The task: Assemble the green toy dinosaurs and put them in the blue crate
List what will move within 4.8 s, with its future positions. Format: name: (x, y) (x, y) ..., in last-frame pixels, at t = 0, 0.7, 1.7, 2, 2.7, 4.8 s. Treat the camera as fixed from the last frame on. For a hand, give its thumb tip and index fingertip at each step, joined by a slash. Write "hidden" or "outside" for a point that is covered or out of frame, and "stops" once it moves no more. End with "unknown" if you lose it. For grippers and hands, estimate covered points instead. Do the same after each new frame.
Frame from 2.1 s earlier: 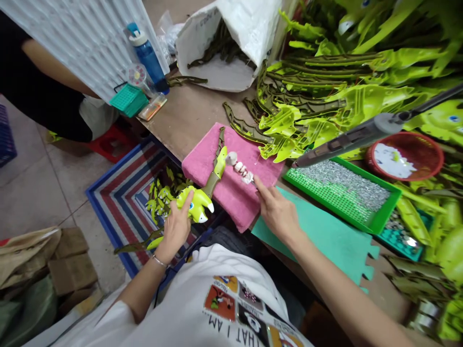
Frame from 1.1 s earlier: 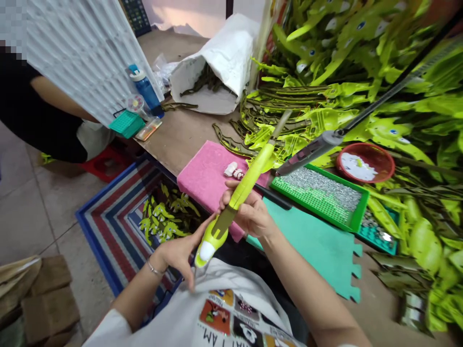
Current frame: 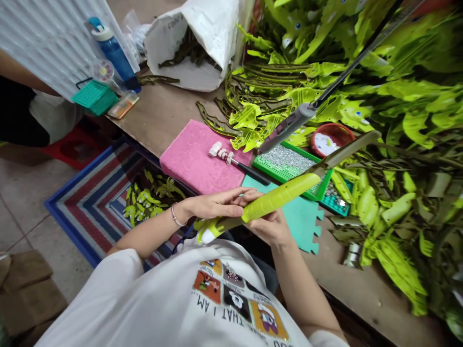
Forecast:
assembled green dinosaur bow toy: (221, 225) (200, 170) (239, 170) (239, 173) (239, 175) (138, 183)
left hand: (245, 213)/(258, 193) (198, 184)/(187, 172) (232, 168)/(239, 177) (232, 169)/(238, 174) (247, 185)/(240, 181) (185, 210)/(168, 198)
right hand: (249, 226)/(248, 200) (256, 163)/(262, 145) unknown

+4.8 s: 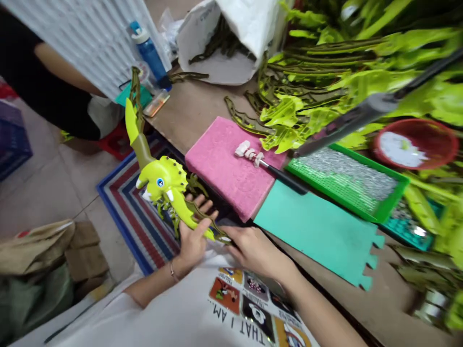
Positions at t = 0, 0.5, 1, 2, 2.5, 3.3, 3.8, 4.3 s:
assembled green dinosaur bow toy: (163, 180) (162, 193) (173, 191) hidden hidden hidden hidden hidden
green dinosaur half shell with olive limb: (271, 137) (271, 137) (271, 137) (241, 129) (317, 226) (331, 226) (336, 225) (334, 223)
left hand: (206, 213)/(190, 197) (160, 187)/(165, 188) (158, 159)/(150, 153) (219, 118)/(218, 112) (289, 220)/(298, 204) (307, 224)/(317, 209) (309, 222)/(313, 206) (310, 223)/(315, 207)
right hand: (228, 245)/(219, 233) (233, 237)/(229, 225) (241, 238)/(237, 224) (407, 243)/(389, 227) (406, 217)/(400, 207) (353, 251)/(363, 244) (430, 232)/(424, 225) (359, 252)/(371, 248)

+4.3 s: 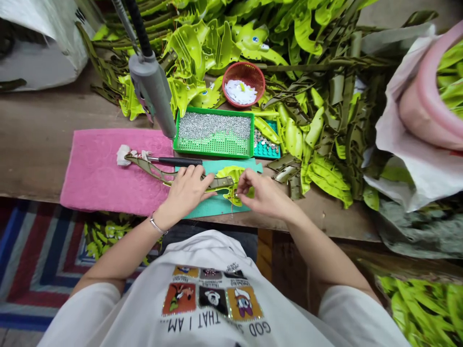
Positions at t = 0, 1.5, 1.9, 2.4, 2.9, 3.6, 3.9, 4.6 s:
left hand: (213, 193)/(209, 178) (223, 197)/(220, 198) (224, 198)/(221, 196) (224, 196)/(221, 198) (220, 204)/(232, 195) (216, 206)/(229, 205) (216, 207)/(230, 204) (215, 209)/(228, 208)
right hand: (241, 196)/(242, 189) (230, 199)/(228, 190) (234, 196)/(233, 193) (233, 199)/(232, 195) (229, 205)/(233, 196) (235, 210)/(236, 206) (240, 209)/(237, 209) (242, 210)/(238, 205)

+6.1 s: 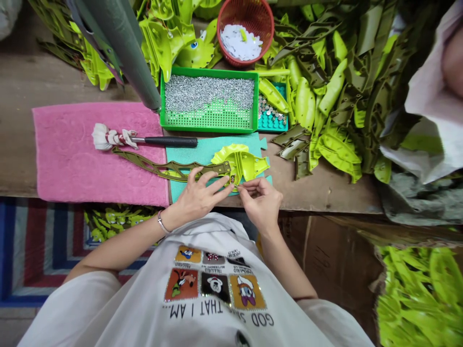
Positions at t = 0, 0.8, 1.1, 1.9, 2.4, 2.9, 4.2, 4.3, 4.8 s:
green dinosaur half shell with olive limb: (228, 166) (229, 166) (229, 166) (229, 166) (227, 167) (225, 166) (227, 169) (227, 174) (220, 173)
green dinosaur face shell with blue eye: hidden hidden hidden hidden hidden hidden hidden (254, 161) (242, 163)
left hand: (219, 193)/(232, 187) (219, 194)/(230, 188) (220, 196)/(230, 189) (222, 196)/(229, 189) (226, 201)/(235, 186) (233, 212)/(235, 186) stops
right hand: (240, 186)/(243, 187) (239, 187)/(242, 187) (238, 187)/(241, 187) (237, 188)/(240, 189) (238, 186)/(241, 190) (256, 129)/(254, 132) unknown

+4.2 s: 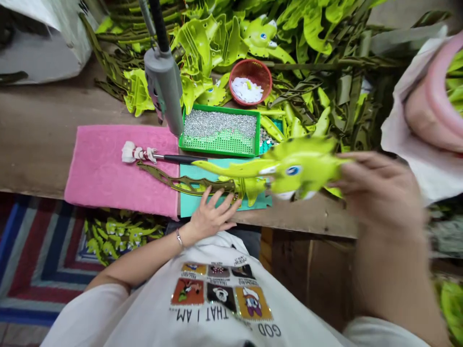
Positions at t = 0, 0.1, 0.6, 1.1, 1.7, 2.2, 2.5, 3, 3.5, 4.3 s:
green dinosaur half shell with olive limb: (233, 186) (233, 190) (226, 189) (221, 188) (230, 192) (230, 192) (231, 191) (229, 184) (225, 172) (227, 166)
green dinosaur face shell with blue eye: hidden (257, 180) (246, 182) (246, 178) (240, 184) (240, 183) (240, 184) (240, 172) (238, 165) (240, 165)
left hand: (236, 223)/(240, 202) (236, 223)/(239, 203) (236, 223)/(238, 204) (234, 223)/(237, 203) (220, 193)/(221, 179) (220, 193)/(220, 181) (221, 192)/(221, 184) (217, 187)/(221, 172) (212, 177)/(212, 160) (177, 173)/(177, 154)

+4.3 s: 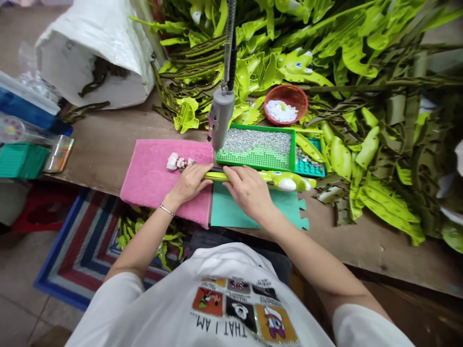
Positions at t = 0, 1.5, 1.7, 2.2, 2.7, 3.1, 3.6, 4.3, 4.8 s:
green dinosaur half shell with olive limb: (264, 179) (254, 203) (255, 206) (265, 204) (254, 191) (252, 185) (248, 203) (246, 210) (247, 212)
green dinosaur face shell with blue eye: (279, 179) (268, 198) (267, 201) (276, 199) (265, 184) (263, 179) (256, 198) (253, 206) (254, 207)
long olive plastic bow limb: hidden hidden (423, 137) (381, 157) (349, 145) (366, 134) (389, 184) (384, 198) (366, 202)
left hand: (215, 182)/(215, 165) (259, 218)/(277, 181) (256, 218)/(274, 183) (270, 224)/(282, 178) (264, 210)/(266, 167) (262, 205)/(271, 163) (246, 214)/(263, 188) (241, 220)/(259, 196) (242, 223)/(262, 196)
right hand: (227, 181)/(224, 169) (360, 164)/(361, 165) (396, 151)/(415, 151) (333, 180)/(344, 181) (299, 179)/(293, 174) (311, 169)/(297, 169) (279, 205)/(282, 197) (288, 204)/(275, 204) (284, 204)/(278, 206)

